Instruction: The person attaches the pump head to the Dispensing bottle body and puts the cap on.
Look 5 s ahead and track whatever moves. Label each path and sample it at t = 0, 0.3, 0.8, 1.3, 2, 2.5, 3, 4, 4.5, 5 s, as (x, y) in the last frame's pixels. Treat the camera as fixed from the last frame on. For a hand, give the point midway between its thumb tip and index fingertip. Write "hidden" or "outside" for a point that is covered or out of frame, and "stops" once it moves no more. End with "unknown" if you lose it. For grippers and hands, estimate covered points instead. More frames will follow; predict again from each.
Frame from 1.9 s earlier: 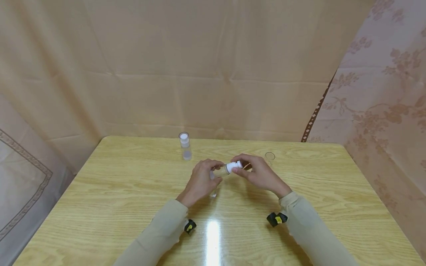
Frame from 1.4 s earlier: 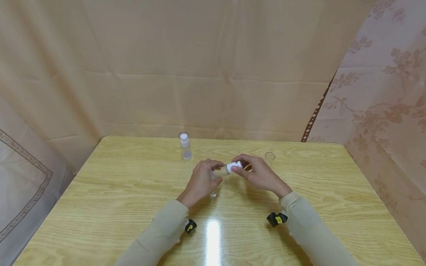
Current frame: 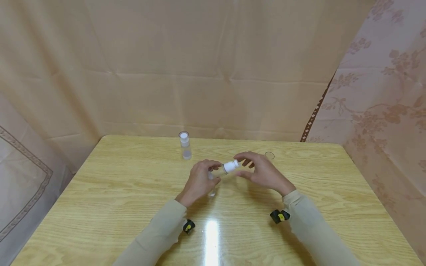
clear plastic cap: (269, 157) (269, 157) (269, 157) (269, 157) (266, 156) (266, 156) (265, 154) (253, 157) (248, 160) (244, 161)
right hand: (236, 166) (243, 162) (258, 154) (265, 154) (264, 158) (265, 157) (264, 153) (256, 156) (252, 158) (248, 159)

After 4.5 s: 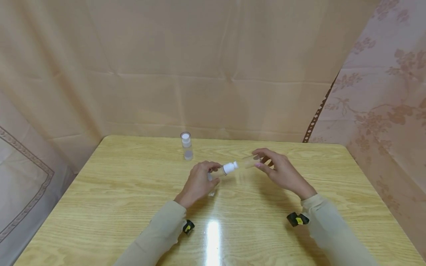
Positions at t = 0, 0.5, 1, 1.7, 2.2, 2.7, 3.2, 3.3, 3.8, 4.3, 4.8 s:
clear plastic cap: (251, 161) (247, 162) (243, 164) (240, 166) (237, 167) stops
right hand: (254, 159) (251, 159) (247, 161) (244, 163) (242, 165) (241, 166) stops

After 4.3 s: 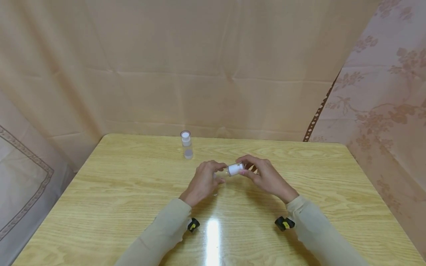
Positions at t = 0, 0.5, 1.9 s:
clear dispensing bottle body: (221, 174) (223, 174) (215, 163)
white pump head: (236, 168) (237, 169) (219, 150)
clear plastic cap: (236, 168) (238, 169) (220, 149)
left hand: (227, 174) (229, 175) (218, 160)

